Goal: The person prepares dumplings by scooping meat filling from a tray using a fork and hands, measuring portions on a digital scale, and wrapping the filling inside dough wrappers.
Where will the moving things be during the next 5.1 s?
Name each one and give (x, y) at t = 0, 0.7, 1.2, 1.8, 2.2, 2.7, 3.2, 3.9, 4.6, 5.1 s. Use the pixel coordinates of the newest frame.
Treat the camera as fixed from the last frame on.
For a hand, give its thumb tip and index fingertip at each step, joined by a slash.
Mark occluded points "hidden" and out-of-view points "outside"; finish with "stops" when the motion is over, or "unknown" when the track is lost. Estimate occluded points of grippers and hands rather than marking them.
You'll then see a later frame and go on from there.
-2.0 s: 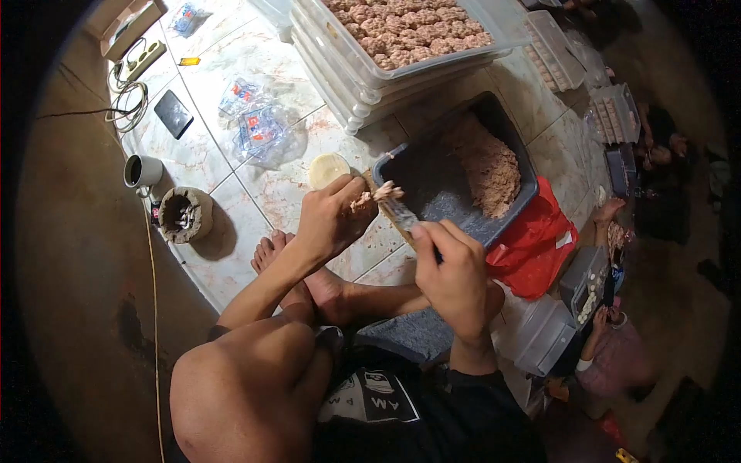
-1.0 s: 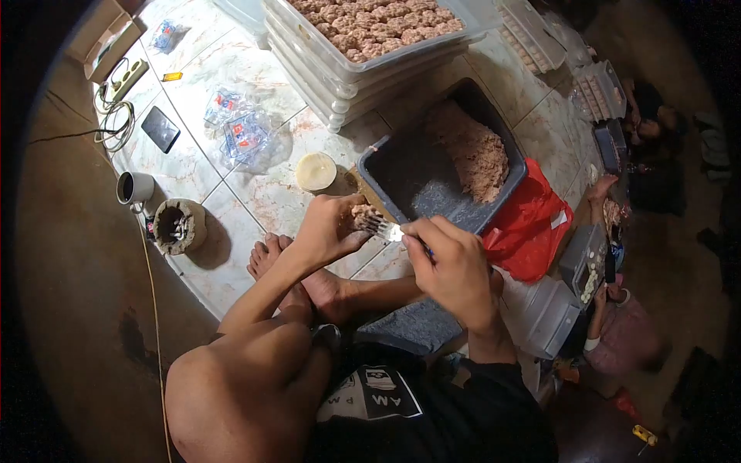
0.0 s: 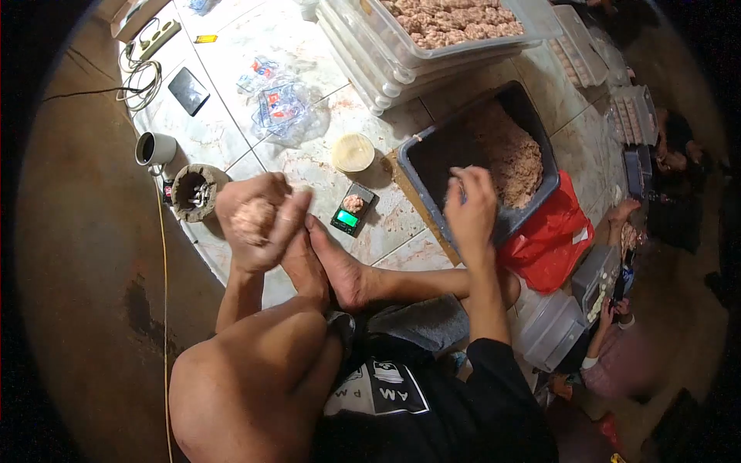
metal fork with blue handle: (459, 191) (459, 206) (459, 206) (459, 206) (459, 206) (459, 206) (459, 206) hidden hidden (484, 172)
open-topped meat dumpling: (254, 219) (261, 207) (328, 200) (351, 200) (405, 106) outside hidden hidden hidden hidden
open-topped meat dumpling: (353, 203) outside hidden hidden hidden hidden hidden hidden hidden hidden
dough wrapper made into a dumpling: hidden hidden hidden hidden hidden (312, 189) (321, 193) (347, 204) (403, 192) (402, 184)
left hand: (305, 185)/(279, 210) (310, 194)/(288, 186) (355, 204)/(342, 189) (353, 180)/(343, 159) (364, 157)/(362, 148) (298, 170)/(320, 175) (310, 177)/(330, 176) (350, 191)/(359, 181) (406, 174)/(419, 175) (401, 162)/(413, 165)
right hand: (456, 183)/(456, 173) (488, 2)/outside outside (415, 157)/(424, 143) (342, 227)/(352, 205) outside outside (446, 193)/(457, 189) (540, 154)/(539, 160) (492, 190)/(491, 184)

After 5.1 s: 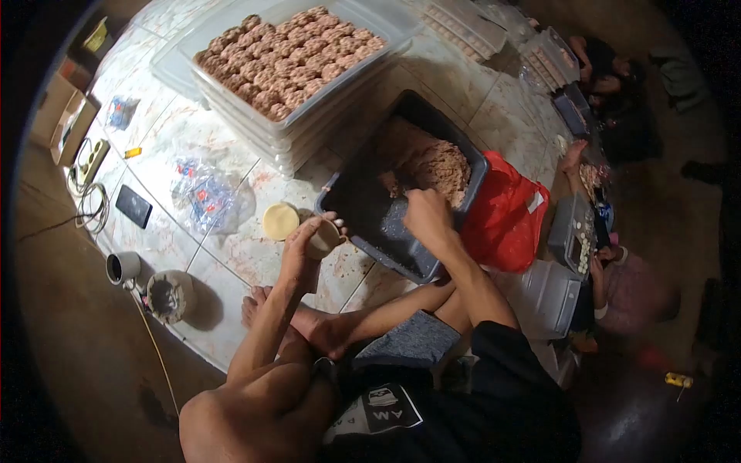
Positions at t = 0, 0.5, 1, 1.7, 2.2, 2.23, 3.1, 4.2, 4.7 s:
metal fork with blue handle: (399, 192) (340, 245) (328, 264) (362, 207) (384, 172) (387, 172) (313, 251) (336, 243) (345, 230)
dough wrapper made into a dumpling: (323, 237) (309, 240) (303, 250) (303, 250) (286, 248) (288, 249) (291, 245) (303, 258) (286, 248)
left hand: (314, 219)/(329, 215) (271, 217)/(308, 210) (259, 225)/(305, 222) (269, 231)/(307, 228) (254, 230)/(288, 223) (257, 230)/(291, 223) (253, 228)/(292, 214) (321, 255)/(313, 248) (310, 250)/(293, 239)
right hand: (414, 205)/(413, 199) (360, 256)/(358, 250) (345, 275)/(344, 269) (415, 196)/(419, 190) (395, 180)/(393, 173) (398, 178)/(397, 172) (329, 260)/(325, 254) (327, 240)/(330, 246) (362, 252)/(352, 244)

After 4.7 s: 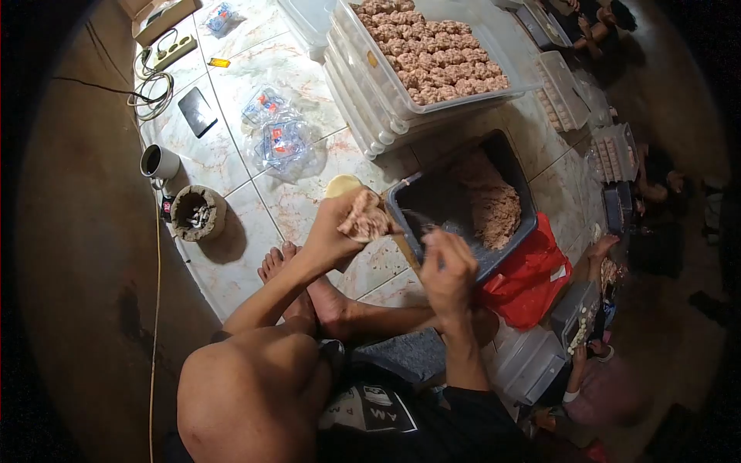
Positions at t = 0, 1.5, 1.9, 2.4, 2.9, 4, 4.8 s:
metal fork with blue handle: (424, 226) (389, 245) (399, 249) (399, 254) (449, 237) (388, 262) hidden
dough wrapper made into a dumpling: (366, 218) (371, 228) (372, 227) (375, 236) (363, 208) (372, 244) (321, 245)
left hand: (388, 230)/(376, 212) (407, 250)/(383, 227) (382, 246)/(373, 232) (396, 246)/(380, 231) (396, 226)/(372, 212) (393, 252)/(382, 237) (361, 238)/(334, 246)
right hand: (429, 252)/(424, 241) (397, 275)/(397, 276) (413, 256)/(420, 262) (416, 268)/(415, 266) (462, 250)/(466, 260) (416, 264)/(416, 266) (484, 185)/(484, 186)

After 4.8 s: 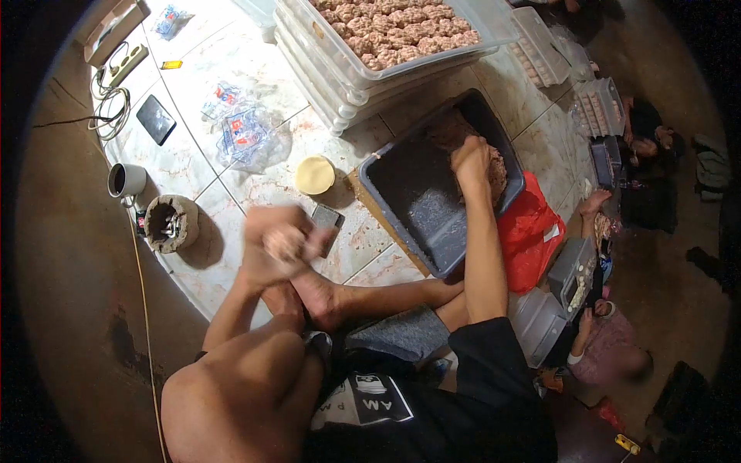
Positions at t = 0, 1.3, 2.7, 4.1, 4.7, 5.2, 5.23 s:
metal fork with blue handle: hidden hidden (352, 208) (397, 196) (389, 227) (397, 207) (413, 204)
dough wrapper made into a dumpling: hidden hidden (321, 190) (330, 205) (329, 207) (334, 189) (334, 191)
left hand: (327, 227)/(300, 241) (328, 207)/(320, 186) (281, 163)/(329, 164) (355, 215)/(347, 192) (375, 231)/(346, 194) (376, 220)/(353, 195) (374, 218)/(349, 195)
right hand: (463, 149)/(463, 150) (444, 166)/(445, 163) (356, 209)/(363, 219) (405, 221)/(401, 216) (391, 239)/(388, 231) (409, 224)/(405, 224) (414, 226)/(409, 226)

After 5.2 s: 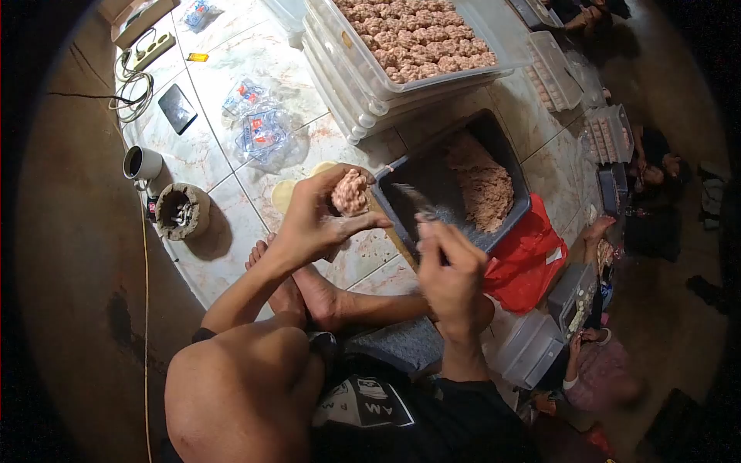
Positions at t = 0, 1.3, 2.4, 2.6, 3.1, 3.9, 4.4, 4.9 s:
metal fork with blue handle: (424, 212) hidden (457, 222) (428, 219) stops
dough wrapper made into a dumpling: hidden hidden hidden hidden (320, 229) outside hidden hidden
dough wrapper made into a dumpling: (351, 193) (332, 203) (361, 226) (341, 215) (217, 224) (276, 215) (278, 179) (298, 197)
left hand: (387, 222)/(364, 198) (370, 222)/(353, 215) (378, 254)/(374, 231) (368, 229)/(350, 220) (273, 196)/(244, 213) (313, 218)/(293, 220) (319, 184)/(296, 176) (234, 182)/(304, 141)
right hand: (423, 233)/(419, 233) (459, 228)/(462, 236) (465, 231)/(464, 233) (430, 226)/(432, 231) (343, 237)/(348, 215) outside outside (309, 210)/(281, 167)

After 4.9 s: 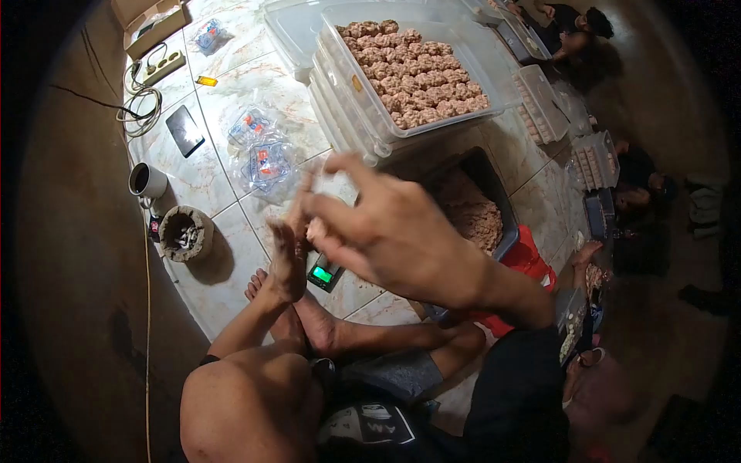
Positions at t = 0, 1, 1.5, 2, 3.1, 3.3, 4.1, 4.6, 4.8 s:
metal fork with blue handle: (421, 257) (421, 257) (421, 257) (421, 257) hidden hidden (442, 247) (399, 262) (400, 253)
dough wrapper made into a dumpling: (316, 230) (336, 235) (430, 23) hidden hidden hidden hidden hidden hidden
round dough wrapper: hidden hidden (288, 225) (291, 226) (385, 242) (385, 241) (379, 236) (372, 240) (372, 235)
left hand: (261, 214)/(316, 178) (273, 204)/(325, 189) (284, 225)/(278, 216) (283, 235)/(281, 227) (395, 241)/(397, 233) (397, 244)/(398, 231) (385, 226)/(391, 222) (345, 204)/(384, 218) (339, 200)/(386, 219)
right hand: (328, 243)/(306, 204) (341, 243)/(330, 218) (416, 3)/(426, 23) (393, 11)/(406, 17) (470, 241)/(468, 242) (443, 250)/(441, 248) (446, 261)/(443, 257) (410, 281)/(407, 263) (409, 278)/(407, 261)

